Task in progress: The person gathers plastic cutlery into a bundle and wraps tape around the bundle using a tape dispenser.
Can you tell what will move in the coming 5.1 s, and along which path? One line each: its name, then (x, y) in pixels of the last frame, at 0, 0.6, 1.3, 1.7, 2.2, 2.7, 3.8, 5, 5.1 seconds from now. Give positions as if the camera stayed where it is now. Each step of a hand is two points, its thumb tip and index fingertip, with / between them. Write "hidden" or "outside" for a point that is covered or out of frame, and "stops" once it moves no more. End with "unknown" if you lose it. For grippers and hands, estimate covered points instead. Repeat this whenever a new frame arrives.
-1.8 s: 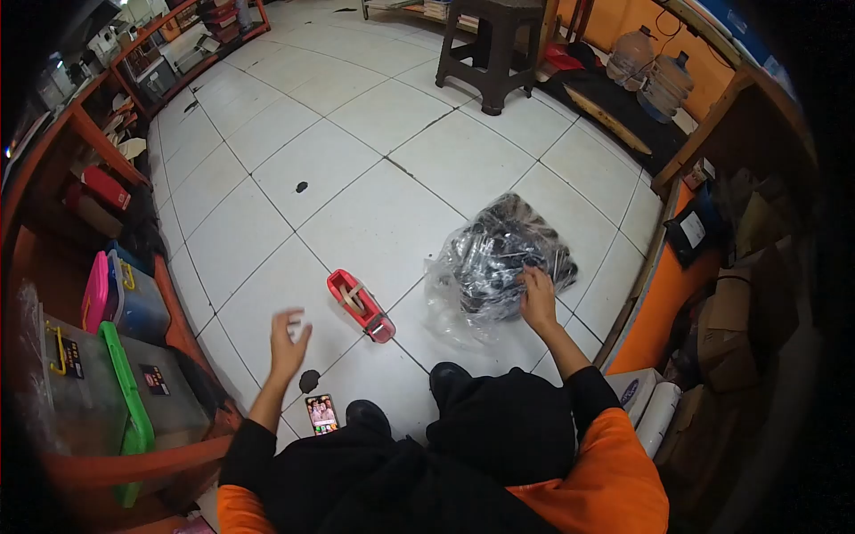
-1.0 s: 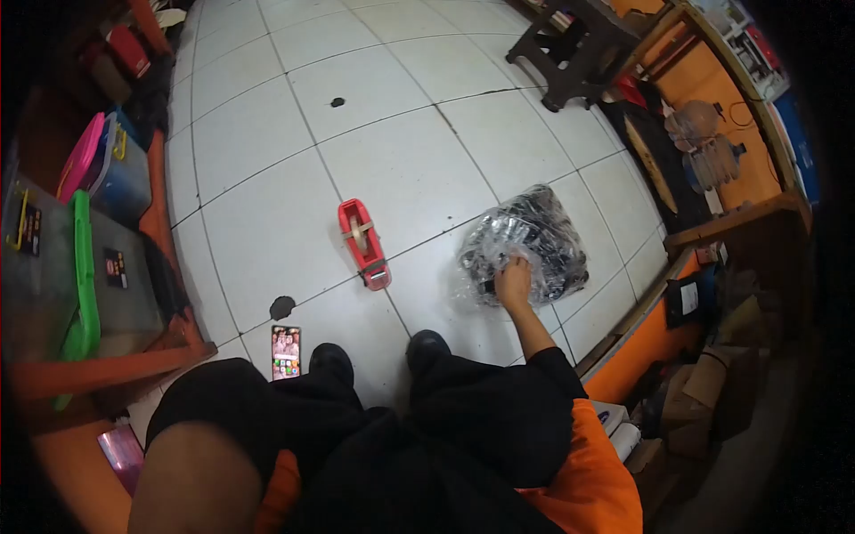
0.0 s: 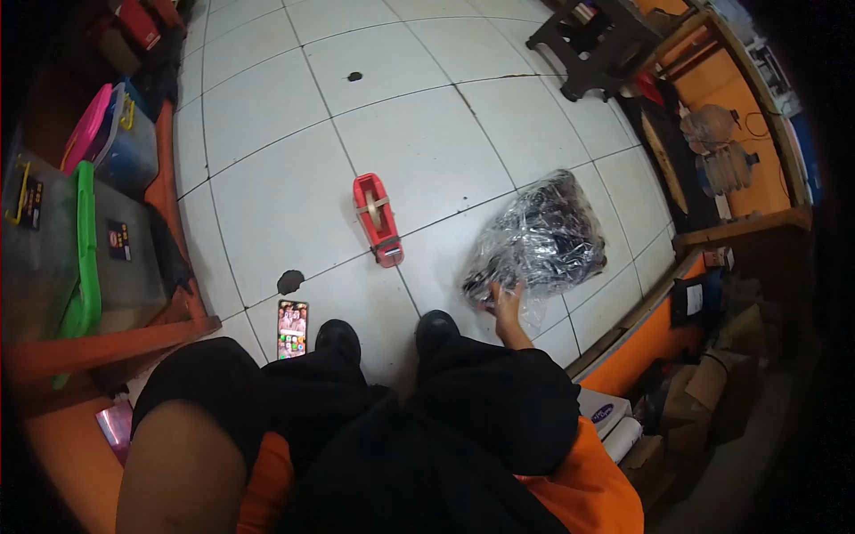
bundle of wrapped black plastic spoons: hidden (565, 265) (462, 138) (425, 102) (406, 133) (379, 76) (501, 331) (531, 302) (535, 316)
clear plastic bag of black cutlery: (538, 243) (549, 236) (562, 232) stops
right hand: (492, 281)/(507, 274) (585, 262)/(578, 233) (483, 200)/(462, 200) (445, 225)/(443, 205) (432, 247)/(436, 245) (425, 89)/(412, 87) (555, 354)/(533, 311) (496, 371)/(487, 302) (523, 371)/(507, 297)

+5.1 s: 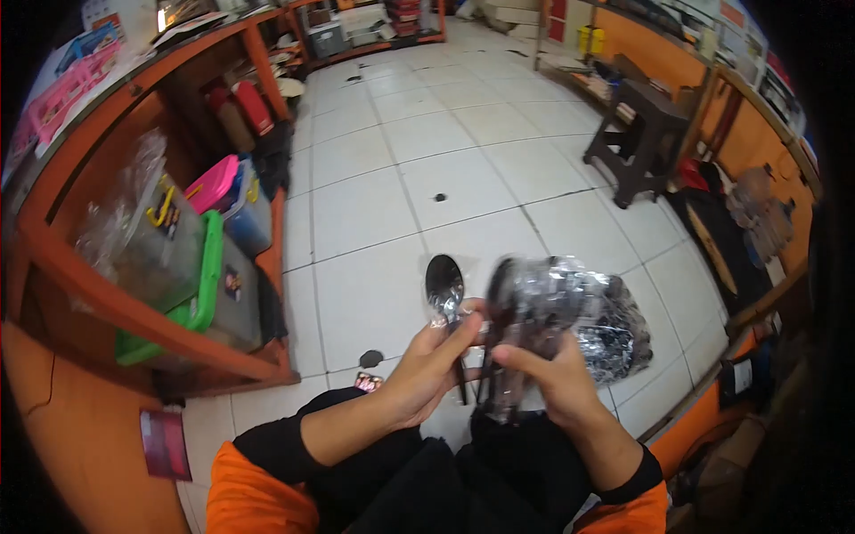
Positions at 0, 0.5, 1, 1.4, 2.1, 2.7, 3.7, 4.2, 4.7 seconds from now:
bundle of wrapped black plastic spoons: (514, 331) (541, 325) (523, 332) (521, 324) (544, 324) (525, 330) (504, 331) (496, 331) (447, 312)
left hand: (474, 313)/(489, 313) (466, 319)/(478, 313) (499, 345)/(501, 331) (484, 335)/(492, 333) (462, 328)/(475, 324) (474, 318)/(480, 325) (491, 340)/(496, 335) (500, 343)/(493, 336) (482, 315)/(485, 321)
right hand: (502, 352)/(502, 324) (516, 349)/(526, 308) (496, 360)/(508, 323) (508, 350)/(520, 316) (534, 325)/(537, 302) (511, 349)/(511, 321) (488, 360)/(498, 329) (505, 354)/(508, 324) (535, 340)/(515, 313)

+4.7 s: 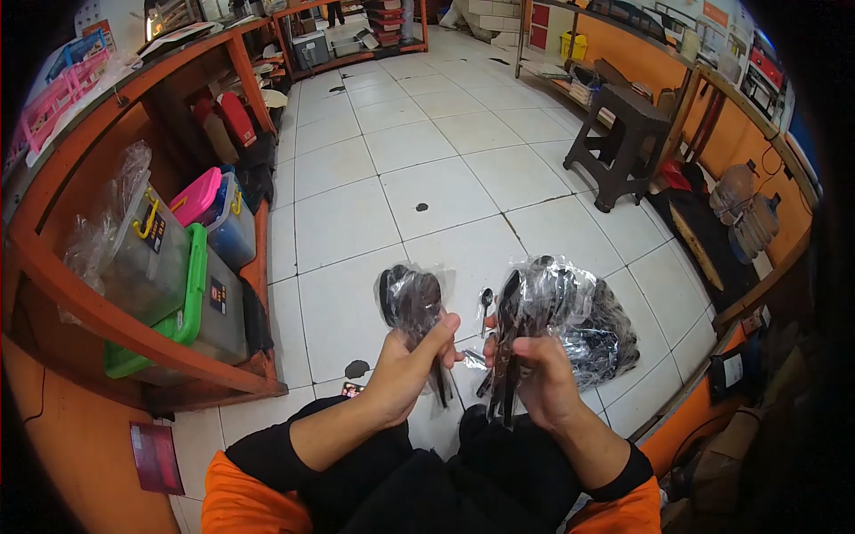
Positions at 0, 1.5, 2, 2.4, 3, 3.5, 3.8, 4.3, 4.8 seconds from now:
bundle of wrapped black plastic spoons: (425, 320) (435, 322) (470, 330) (461, 328) (465, 321) (469, 320) (464, 322) (460, 322) (444, 320)
left hand: (459, 322)/(463, 329) (463, 329)/(467, 336) (497, 381)/(494, 341) (479, 343)/(474, 341) (477, 346)/(473, 325) (485, 349)/(484, 319) (494, 349)/(494, 327) (486, 353)/(476, 318) (477, 342)/(476, 321)
right hand: (512, 345)/(492, 320) (506, 350)/(497, 318) (482, 358)/(495, 328) (511, 340)/(511, 318) (486, 361)/(502, 314) (490, 341)/(495, 331) (510, 348)/(498, 326) (503, 334)/(519, 305) (513, 331)/(506, 304)

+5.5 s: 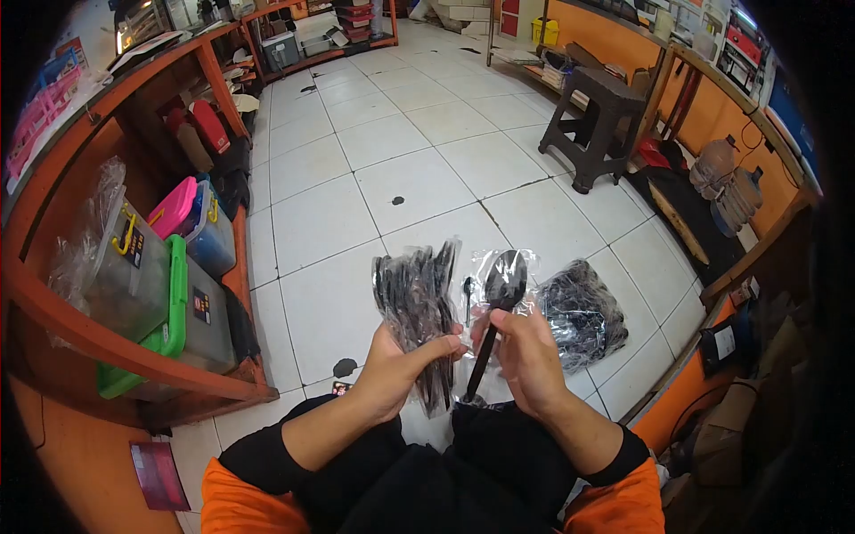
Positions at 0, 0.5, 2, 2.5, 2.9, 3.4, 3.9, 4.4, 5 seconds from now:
bundle of wrapped black plastic spoons: (421, 314) (438, 321) (457, 327) (427, 294) (400, 292) (396, 284) (405, 283) (388, 286) (396, 296)
left hand: (455, 339)/(450, 315) (466, 346)/(462, 316) (485, 373)/(477, 339) (460, 317)/(453, 310) (438, 316)/(427, 307) (435, 301)/(424, 297) (445, 304)/(446, 298) (420, 309)/(432, 304) (432, 332)/(438, 313)
right hand: (492, 312)/(490, 299) (472, 328)/(475, 295) (494, 347)/(525, 244) (481, 291)/(475, 247) (485, 369)/(497, 346) (489, 324)/(489, 322) (479, 344)/(480, 303) (446, 375)/(446, 336) (445, 369)/(451, 351)

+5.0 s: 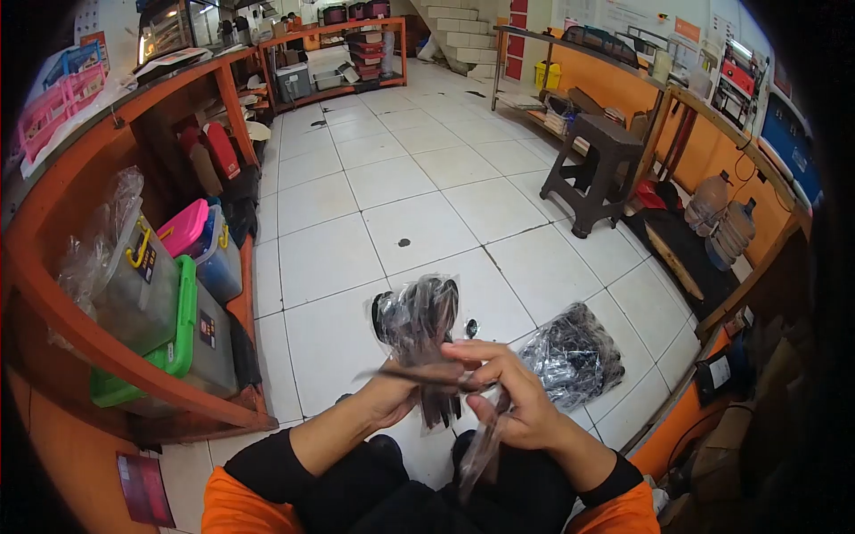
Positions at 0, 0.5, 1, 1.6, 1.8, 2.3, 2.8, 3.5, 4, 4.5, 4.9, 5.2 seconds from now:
bundle of wrapped black plastic spoons: (421, 334) (442, 345) (441, 347) (444, 348) (454, 349) (446, 345) (401, 321) (388, 313) (402, 318) stops
single wrapped black plastic spoon: (472, 332) (472, 332) (472, 332) (472, 332) (472, 332) (472, 332) (472, 332) (476, 307) hidden hidden hidden hidden
left hand: (454, 367)/(458, 350) (462, 381)/(474, 364) (460, 384)/(465, 360) (471, 380)/(467, 351) (482, 383)/(482, 360) (475, 385)/(474, 351) (431, 345)/(424, 333) (424, 326)/(416, 318) (445, 338)/(431, 322) (434, 339)/(421, 322) (438, 340)/(428, 324) (439, 343)/(428, 324)
right hand: (469, 399)/(477, 383) (507, 372)/(499, 354) (498, 368)/(491, 334) (514, 387)/(513, 338) (509, 364)/(509, 323) (475, 341)/(475, 318) (459, 378)/(466, 360) (471, 357)/(468, 332) (442, 371)/(440, 325) (518, 409)/(523, 395) (537, 400)/(537, 391) (540, 398)/(542, 394)

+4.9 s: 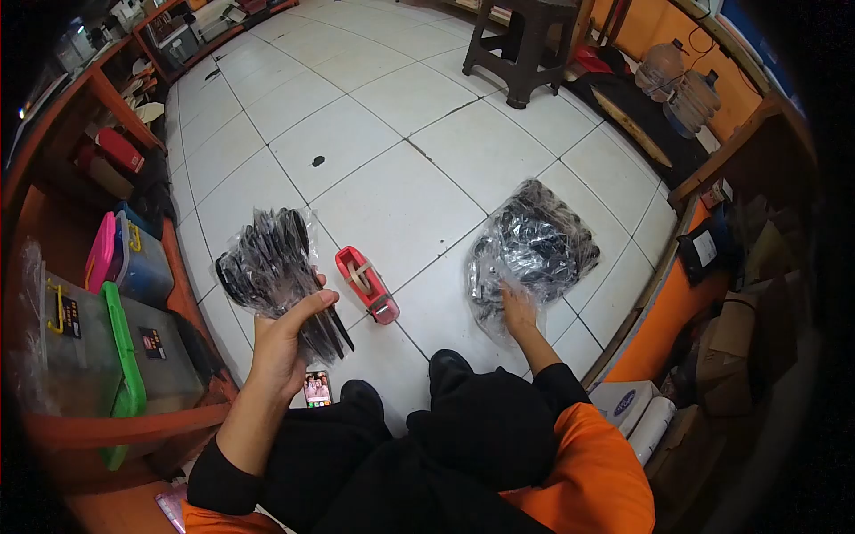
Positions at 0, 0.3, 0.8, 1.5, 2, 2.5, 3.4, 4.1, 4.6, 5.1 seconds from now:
bundle of wrapped black plastic spoons: (278, 278) (277, 280) (287, 286) (256, 287) (251, 300) (272, 297) (304, 275) (295, 240) (308, 260) (316, 270)
left hand: (327, 296)/(314, 274) (327, 301)/(314, 275) (339, 309)/(334, 276) (310, 314)/(307, 282) (300, 340)/(307, 303) (321, 337)/(312, 291) (345, 320)/(332, 275) (320, 253)/(310, 251) (329, 270)/(321, 268) (336, 274)/(335, 274)
right hand: (506, 302)/(504, 291) (508, 303)/(508, 297) (453, 285)/(457, 265) (347, 331)/(338, 293) (368, 316)/(358, 307) (333, 321)/(330, 299) (342, 315)/(330, 252) (358, 284)/(362, 266) (361, 284)/(360, 278) (364, 300)/(360, 292)

